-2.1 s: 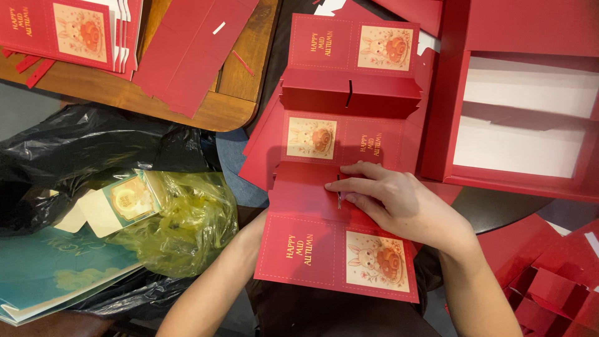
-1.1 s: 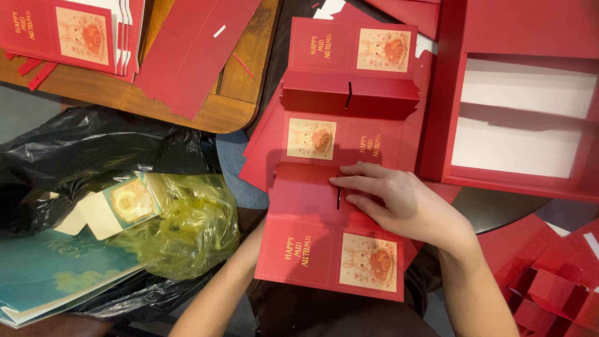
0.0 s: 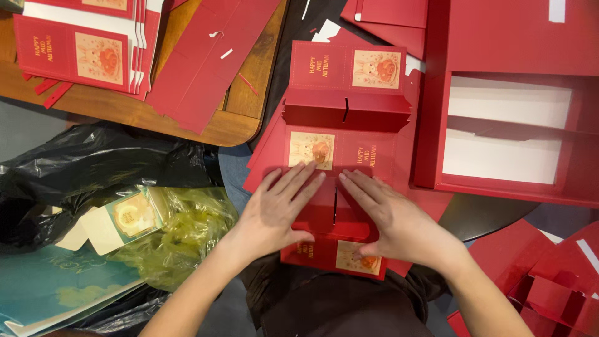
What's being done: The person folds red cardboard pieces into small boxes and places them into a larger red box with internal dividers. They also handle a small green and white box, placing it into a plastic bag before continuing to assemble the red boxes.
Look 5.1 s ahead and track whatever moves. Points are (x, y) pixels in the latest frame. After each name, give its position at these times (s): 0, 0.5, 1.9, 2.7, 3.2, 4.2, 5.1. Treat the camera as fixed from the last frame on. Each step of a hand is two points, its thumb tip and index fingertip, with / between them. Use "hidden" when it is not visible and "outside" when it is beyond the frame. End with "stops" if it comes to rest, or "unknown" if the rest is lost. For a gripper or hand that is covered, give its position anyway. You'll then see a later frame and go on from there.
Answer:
red printed Happy Mid Autumn cardboard insert: (341, 159) (350, 156) (315, 112) (321, 94) (324, 93) (327, 109) (340, 117)
red slotted divider strip: (507, 129) (507, 129) (507, 129) (478, 104) (514, 112) outside outside
left hand: (312, 242)/(321, 174) (316, 227)/(325, 184) (266, 179)/(262, 168) (288, 161)/(297, 125) (294, 149)/(302, 119) (291, 168)/(286, 147) (305, 191)/(298, 180)
right hand: (359, 257)/(340, 174) (360, 231)/(348, 193) (509, 146)/(519, 119) (555, 109)/(553, 94) outside (451, 119)/(431, 105) (501, 106)/(444, 67)

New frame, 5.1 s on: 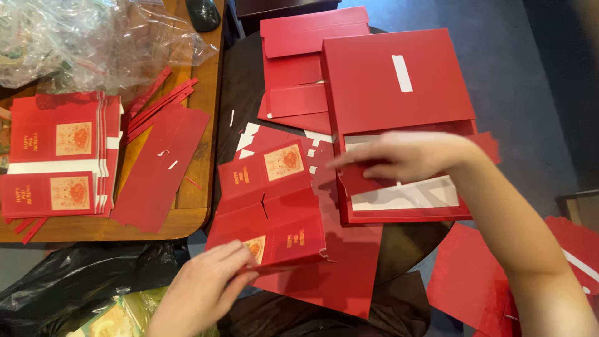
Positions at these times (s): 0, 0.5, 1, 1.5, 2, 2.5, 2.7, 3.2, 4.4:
red printed Happy Mid Autumn cardboard insert: (269, 208) (251, 261) (186, 220) (338, 177) (313, 175) (297, 190) (287, 194) (286, 189) (280, 200)
red box tray: (404, 170) (404, 170) (393, 161) (256, 180) (256, 180) (236, 195) (285, 219) (297, 225) (297, 199)
red box sleeve with white tape: (398, 81) (398, 81) (374, 78) (381, 103) (381, 103) (377, 140) (380, 161) (385, 164) (380, 168)
red slotted divider strip: (416, 164) (245, 147) (233, 145) (220, 143) stops
left hand: (252, 277)/(244, 269) (228, 331)/(223, 318) (212, 280)/(195, 265) (355, 236)/(351, 238) (334, 247)/(335, 242) (303, 263)/(297, 261) (282, 269)/(282, 256) (273, 266)/(278, 255) (271, 241)/(272, 236)
right hand: (369, 176)/(322, 161) (191, 179)/(152, 169) (452, 152)/(455, 131) (390, 310)/(370, 293) (347, 171)/(320, 138) (371, 105)/(382, 55) (390, 134)/(402, 113) (408, 132)/(412, 126) (315, 182)/(297, 152)

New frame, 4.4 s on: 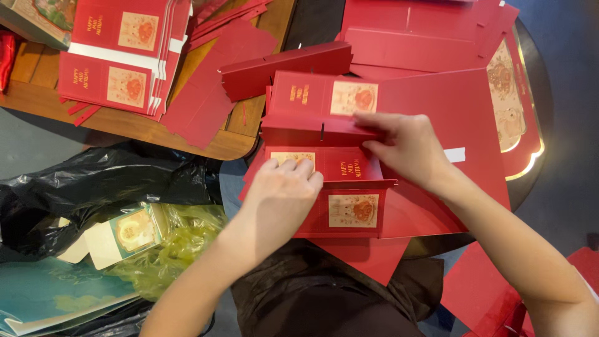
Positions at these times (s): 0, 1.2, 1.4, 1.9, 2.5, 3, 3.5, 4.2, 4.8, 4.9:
red printed Happy Mid Autumn cardboard insert: (323, 154) (320, 174) (322, 171) (334, 167) (333, 165) (331, 167) (353, 160) (348, 163) (350, 159) (353, 159)
left hand: (304, 193)/(307, 188) (320, 169)/(313, 144) (315, 146)/(315, 136) (344, 139)/(343, 137) (343, 141)/(357, 137) (350, 136)/(352, 136) (375, 129)/(382, 123) (373, 134)/(377, 132) (385, 131)/(385, 129) (387, 133)/(387, 132)
right hand: (364, 145)/(356, 107) (351, 149)/(344, 139) (351, 145)/(345, 134) (362, 227)/(363, 160) (349, 193)/(359, 168) (361, 196)/(353, 181) (368, 186)/(366, 174) (369, 191)/(369, 175) (377, 198)/(362, 181) (380, 199)/(363, 183)

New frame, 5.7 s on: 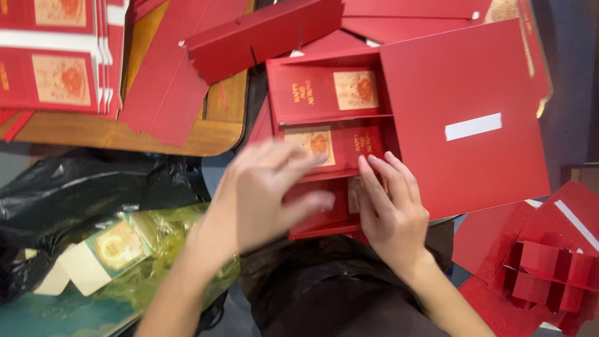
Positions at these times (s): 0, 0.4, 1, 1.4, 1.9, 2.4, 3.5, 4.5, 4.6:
red printed Happy Mid Autumn cardboard insert: (335, 145) (340, 146) (339, 144) (341, 159) (343, 146) (321, 130) (336, 129) (347, 134) (348, 135)
red box tray: (337, 142) (344, 144) (345, 142) (346, 157) (348, 142) (325, 126) (366, 128) stops
red box sleeve with white tape: (466, 122) (466, 122) (477, 121) (492, 140) (490, 127) (509, 112) stops
left hand: (325, 200)/(317, 158) (297, 180)/(303, 169) (286, 194)/(262, 150) (283, 184)/(280, 156) (296, 159)/(295, 140) (275, 155)/(272, 138) (320, 181)/(328, 157) (328, 169)/(339, 161) (333, 163)/(344, 157)
right hand: (367, 188)/(362, 163) (557, 151)/(552, 143) (543, 146)/(527, 132) (548, 167)/(531, 152) (551, 156)/(533, 139) (571, 159)/(550, 139) (388, 184)/(387, 135) (357, 108)/(350, 94) (357, 108)/(347, 94)

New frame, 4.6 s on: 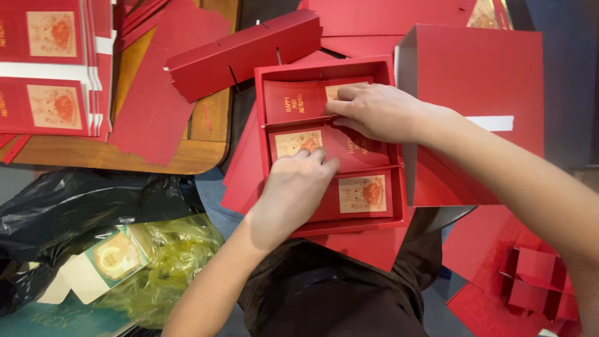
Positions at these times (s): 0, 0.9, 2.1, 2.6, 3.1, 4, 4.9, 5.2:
red printed Happy Mid Autumn cardboard insert: (330, 150) (326, 138) (320, 148) (318, 150) (318, 152) (319, 148) (315, 152) (316, 154)
red box tray: (332, 145) (332, 145) (332, 145) (314, 151) (316, 152) (322, 145) (320, 149) (323, 155)
left hand: (318, 176)/(327, 170) (358, 176)/(366, 166) (249, 173)/(238, 157) (257, 188)/(242, 167) (260, 192)/(247, 167) (258, 152)/(246, 126) (239, 151)/(243, 124) (240, 159)/(249, 128)
right hand: (338, 124)/(329, 111) (350, 120)/(349, 108) (333, 148)/(322, 126) (289, 184)/(280, 175) (279, 183)/(275, 177) (282, 128)/(288, 125) (398, 150)/(422, 107) (389, 146)/(399, 110)

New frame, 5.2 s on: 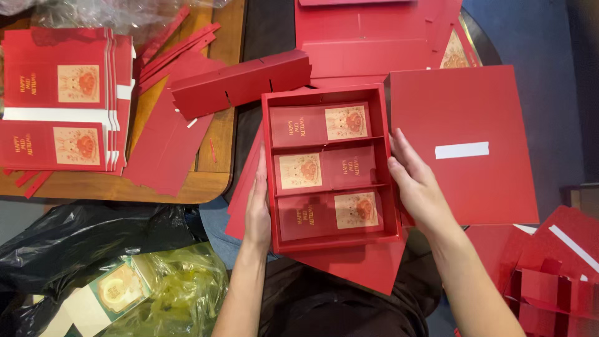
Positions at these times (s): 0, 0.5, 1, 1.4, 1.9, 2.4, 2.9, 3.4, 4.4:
red printed Happy Mid Autumn cardboard insert: (326, 168) (323, 176) (323, 177) (325, 179) (327, 174) (324, 169) (308, 197) (316, 205) (308, 191)
red box tray: (332, 168) (328, 174) (328, 178) (328, 178) (328, 178) (325, 171) (311, 199) (316, 205) (309, 191)
red slotted divider strip: (241, 84) (241, 84) (241, 84) (241, 84) (241, 84) (232, 41) (223, 135) (248, 180) (313, 173)
left hand: (259, 172)/(266, 146) (264, 195)/(245, 161) (295, 211)/(294, 193) (294, 204)/(299, 200) (264, 119)/(262, 102) (228, 62)/(218, 60) (205, 168)/(200, 163) (237, 205)/(235, 196) (294, 196)/(298, 188)
right hand: (391, 160)/(399, 129) (396, 188)/(416, 138) (361, 209)/(363, 153) (359, 212)/(350, 200) (351, 211)/(348, 184) (348, 107)/(347, 81) (373, 164)/(367, 122) (345, 167)/(335, 141) (379, 161)/(361, 129)

